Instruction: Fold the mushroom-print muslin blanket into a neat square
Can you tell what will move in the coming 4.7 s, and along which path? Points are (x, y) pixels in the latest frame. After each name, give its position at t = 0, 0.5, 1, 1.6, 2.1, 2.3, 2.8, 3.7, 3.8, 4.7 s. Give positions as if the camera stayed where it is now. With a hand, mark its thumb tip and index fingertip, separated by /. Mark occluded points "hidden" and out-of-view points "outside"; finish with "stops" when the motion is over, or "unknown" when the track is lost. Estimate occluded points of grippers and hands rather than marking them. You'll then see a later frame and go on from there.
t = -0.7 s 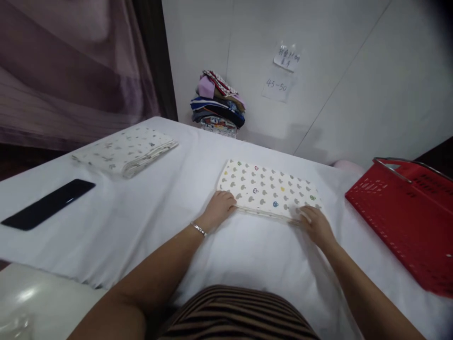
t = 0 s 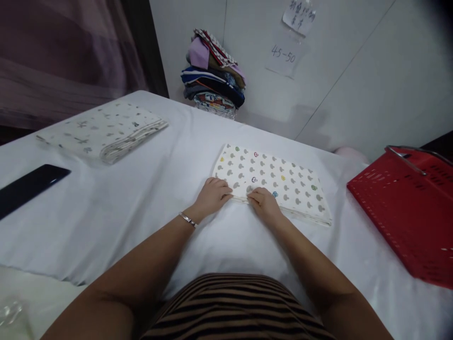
left hand: (232, 195)/(232, 195) (232, 193)/(231, 197) (232, 196)/(232, 196) (232, 194)/(232, 197) (230, 190)/(229, 194) (230, 193)/(228, 197) (228, 195)/(228, 197) (221, 192)/(224, 193) (221, 193)/(224, 194) unknown

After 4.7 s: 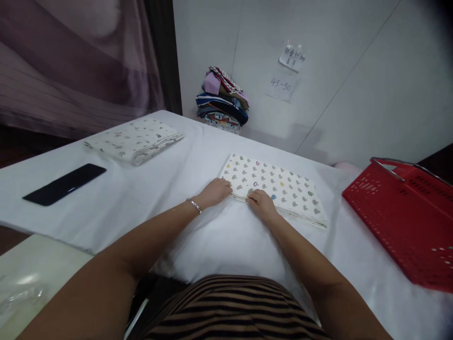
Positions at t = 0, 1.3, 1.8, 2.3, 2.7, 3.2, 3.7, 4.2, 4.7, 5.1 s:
right hand: (248, 199)/(246, 199) (241, 198)/(240, 198) stops

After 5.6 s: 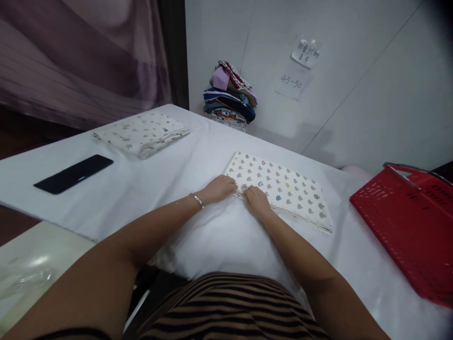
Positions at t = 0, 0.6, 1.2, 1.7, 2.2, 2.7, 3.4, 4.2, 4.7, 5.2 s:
left hand: (235, 190)/(236, 192) (235, 192)/(234, 192) (236, 191)/(233, 193) (235, 189)/(235, 192) (235, 194)/(234, 196) (235, 193)/(235, 195) (235, 189)/(235, 192) (231, 190)/(235, 191) (232, 191)/(235, 192) (241, 172)/(241, 170)
right hand: (246, 194)/(244, 196) (245, 193)/(244, 195) (242, 196)/(244, 196) (243, 194)/(243, 196) (242, 198)/(242, 197) (244, 196)/(242, 196) (242, 195)/(240, 193) (309, 222)/(304, 216) (299, 209)/(295, 203) (295, 195)/(295, 189)

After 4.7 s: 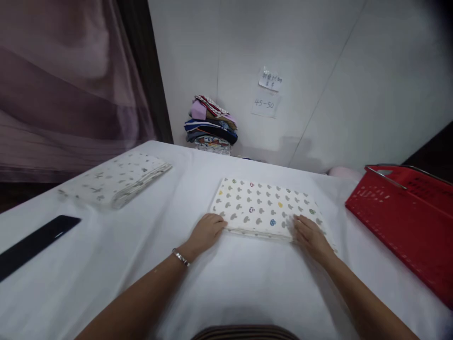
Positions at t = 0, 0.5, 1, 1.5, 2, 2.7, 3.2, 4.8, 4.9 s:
white mushroom-print muslin blanket: (266, 210) (265, 209) (263, 209) (258, 209) (260, 208) (265, 210) (265, 209) (290, 205) (291, 207)
left hand: (223, 227)/(227, 227) (230, 202)/(230, 199) (231, 202)/(226, 193) (238, 192)/(232, 182) (230, 186)/(222, 180) (227, 194)/(222, 198) (228, 193)/(225, 196) (320, 202)/(313, 198) (321, 204)/(312, 198)
right hand: (298, 231)/(293, 224) (292, 215)/(290, 207) (293, 207)/(295, 200) (287, 195)/(291, 189) (269, 194)/(271, 185) (258, 197)/(258, 190) (258, 196)/(258, 189) (314, 197)/(305, 194) (321, 200)/(310, 196)

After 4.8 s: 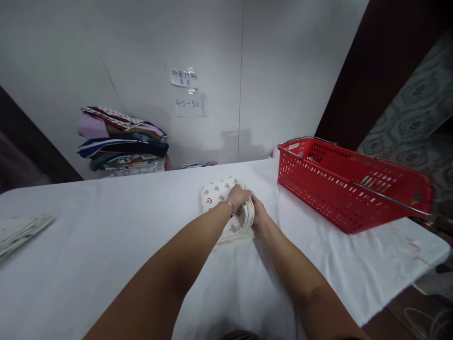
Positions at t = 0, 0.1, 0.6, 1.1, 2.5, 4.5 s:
white mushroom-print muslin blanket: (228, 208) (230, 209) (236, 209) (236, 211) (239, 210) (197, 223)
left hand: (251, 194)/(246, 191) (253, 195)/(247, 192) (255, 202)/(250, 195) (227, 211)/(226, 204) (223, 210)/(215, 208) (167, 210)/(159, 205)
right hand: (246, 190)/(239, 190) (254, 191)/(244, 191) (252, 192)/(246, 200) (253, 207)/(255, 199) (248, 194)/(253, 185) (232, 223)/(237, 215)

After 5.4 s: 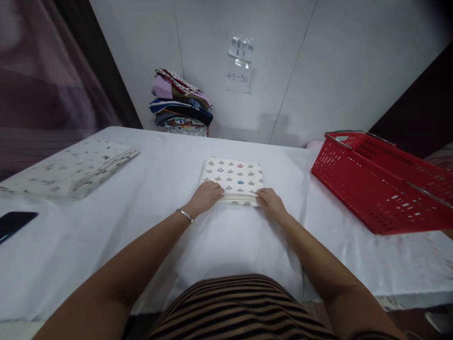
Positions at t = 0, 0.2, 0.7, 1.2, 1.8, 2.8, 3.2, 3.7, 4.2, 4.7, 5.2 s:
left hand: (222, 194)/(224, 195) (222, 194)/(222, 197) (224, 195)/(226, 195) (229, 192)/(228, 197) (235, 194)/(236, 197) (203, 193)/(208, 188) (201, 196)/(201, 199) (201, 195)/(202, 198) (200, 193)/(200, 198) (204, 193)/(202, 202) (207, 192)/(206, 199)
right hand: (259, 197)/(254, 195) (260, 198)/(254, 195) (259, 199)/(254, 195) (251, 195)/(248, 195) (253, 196)/(249, 197) (251, 202)/(246, 196) (217, 198)/(212, 193) (207, 193)/(206, 195) (204, 198)/(204, 195) (208, 188)/(211, 191) (206, 189)/(209, 193)

